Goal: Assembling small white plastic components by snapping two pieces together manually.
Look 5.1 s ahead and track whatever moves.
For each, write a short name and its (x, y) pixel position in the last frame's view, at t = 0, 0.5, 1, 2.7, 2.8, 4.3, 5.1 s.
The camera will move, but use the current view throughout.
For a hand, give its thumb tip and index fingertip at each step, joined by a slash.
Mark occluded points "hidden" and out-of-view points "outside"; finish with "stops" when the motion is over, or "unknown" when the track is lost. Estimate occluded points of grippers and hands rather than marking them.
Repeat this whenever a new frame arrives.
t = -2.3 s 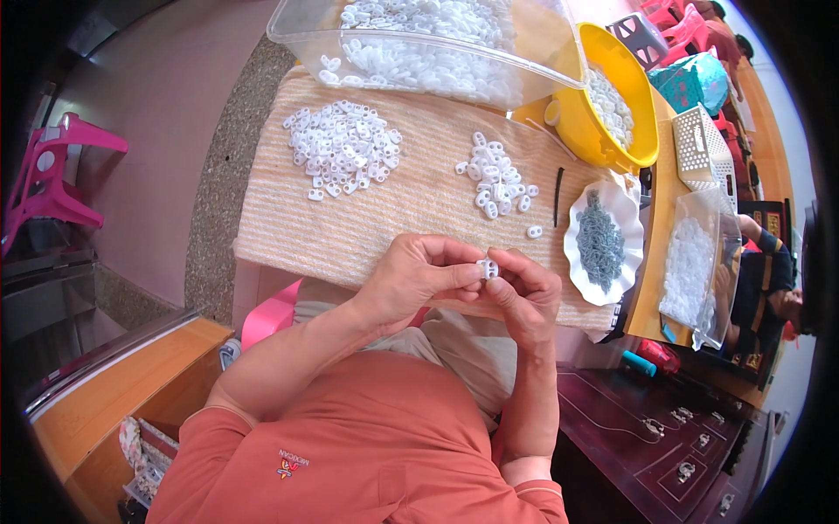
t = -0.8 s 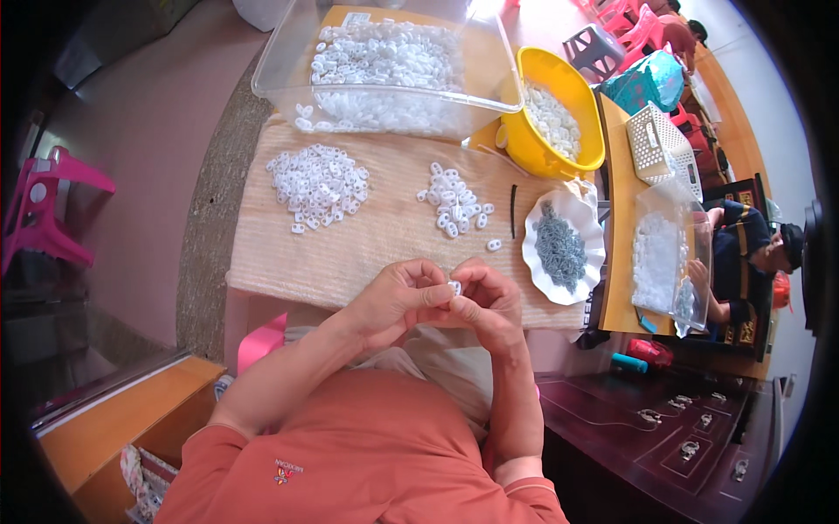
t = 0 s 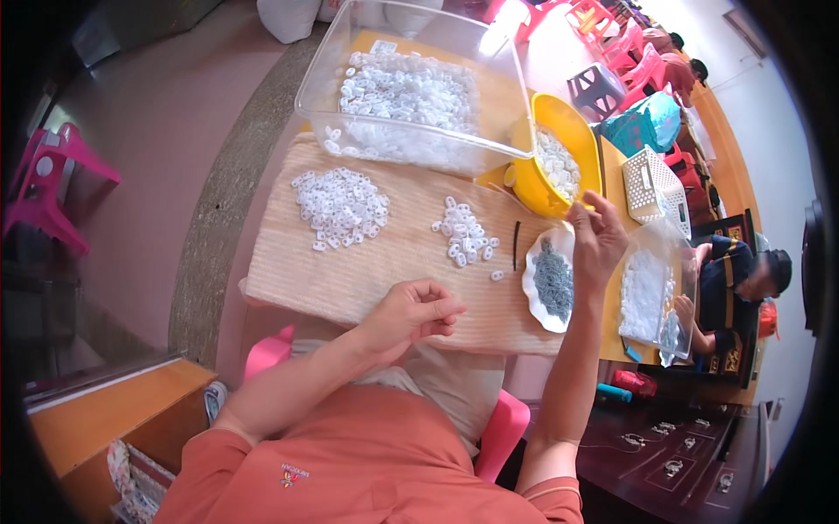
left hand: (454, 301)/(455, 304) (453, 300)/(452, 304) (446, 288)/(443, 293) (413, 258)/(406, 260) (412, 258)/(405, 259) (443, 290)/(441, 287) (442, 292)/(442, 289)
right hand: (577, 205)/(585, 193) (493, 264)/(495, 251) (446, 249)/(445, 239) (397, 233)/(400, 223) (400, 234)/(402, 225) (528, 310)/(547, 294) (523, 302)/(542, 288)

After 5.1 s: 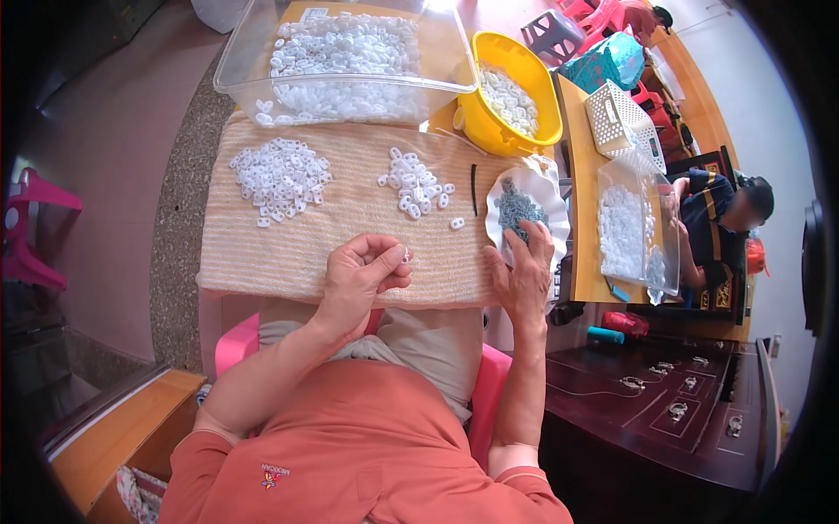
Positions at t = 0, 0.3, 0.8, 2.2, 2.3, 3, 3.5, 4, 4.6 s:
white plastic plunger insert: (405, 255) (406, 256) (407, 258) (410, 262) (411, 262) (418, 265) stops
tiny metal spring: hidden hidden hidden hidden hidden (487, 252) (430, 265) stops
right hand: (494, 251)/(513, 234) (493, 252)/(512, 235) (494, 256)/(514, 239) (505, 264)/(511, 252) (505, 265)/(509, 256) (488, 260)/(491, 253) (434, 267)/(432, 258) (436, 271)/(432, 265) (433, 273)/(431, 267)

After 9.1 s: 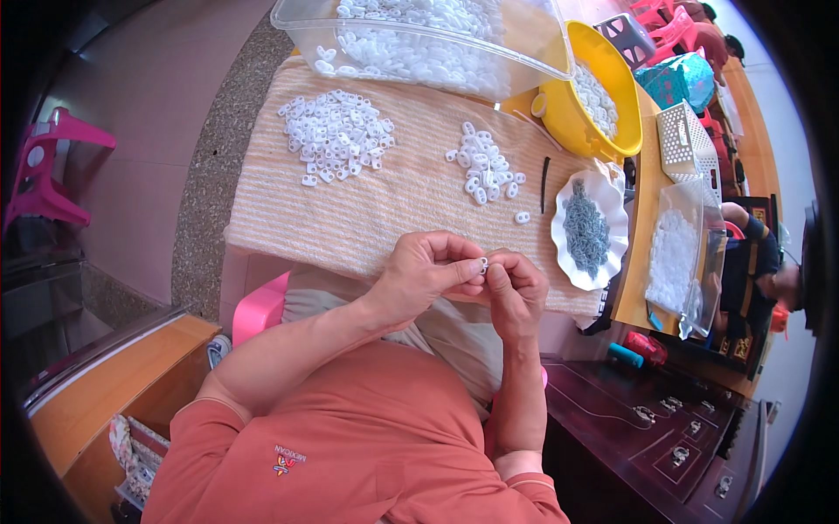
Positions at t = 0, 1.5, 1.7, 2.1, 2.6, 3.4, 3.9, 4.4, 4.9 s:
white oval two-hole plastic shell: (522, 217) (522, 217) (522, 217) (522, 217) (522, 217) (515, 223) (511, 233) (507, 242) (503, 253)
right hand: (490, 267)/(486, 266) (493, 268)/(486, 258) (492, 268)/(486, 259) (489, 267)/(483, 265) (495, 262)/(485, 260) (518, 230)/(525, 227) (514, 249)/(517, 241) (519, 264)/(517, 247) (515, 256)/(518, 242)

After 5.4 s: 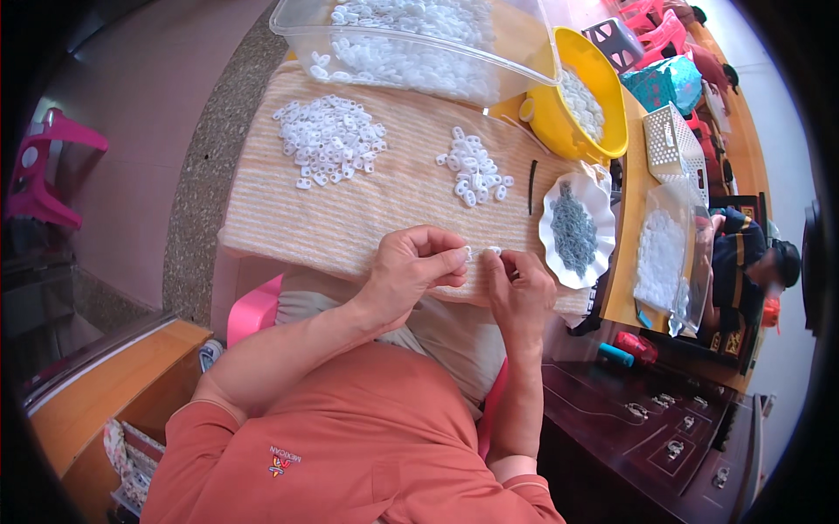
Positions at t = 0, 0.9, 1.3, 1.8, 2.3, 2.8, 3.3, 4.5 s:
white oval two-hole plastic shell: (494, 250) (485, 245) (476, 253) (474, 251) (472, 252) (485, 252) (486, 256) (481, 265)
right hand: (498, 256)/(508, 257) (492, 256)/(498, 248) (496, 257)/(495, 250) (478, 260)/(484, 248) (475, 261)/(473, 241) (484, 263)/(487, 242) (485, 268)/(485, 245) (478, 278)/(480, 254)

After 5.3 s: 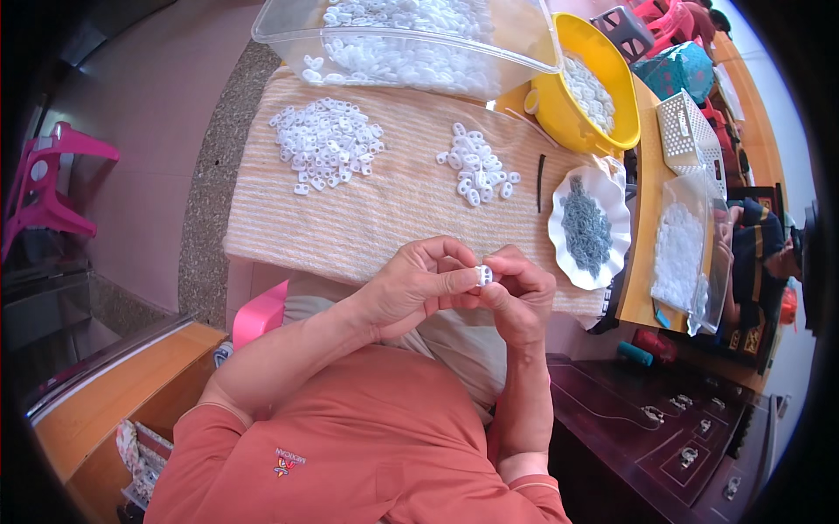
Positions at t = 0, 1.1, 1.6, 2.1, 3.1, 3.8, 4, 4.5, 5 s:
white oval two-hole plastic shell: (486, 275) (482, 279) (484, 280) (483, 284) (483, 282) (635, 148) hidden hidden hidden
white plastic plunger insert: (480, 275) (477, 279) (478, 280) (478, 284) (479, 282) (634, 147) hidden hidden hidden
left hand: (469, 274)/(474, 264) (472, 278)/(472, 273) (471, 277)/(472, 275) (471, 281)/(474, 282) (469, 279)/(472, 280) (466, 266)/(471, 266) (470, 268)/(473, 263) (474, 267)/(479, 263) (466, 249)/(469, 251)
right hand: (482, 287)/(486, 260) (471, 292)/(484, 270) (465, 295)/(478, 261) (466, 300)/(480, 271) (466, 299)/(481, 266) (625, 156)/(640, 144) (618, 130)/(629, 121) (510, 206)/(516, 194) (498, 200)/(504, 185)

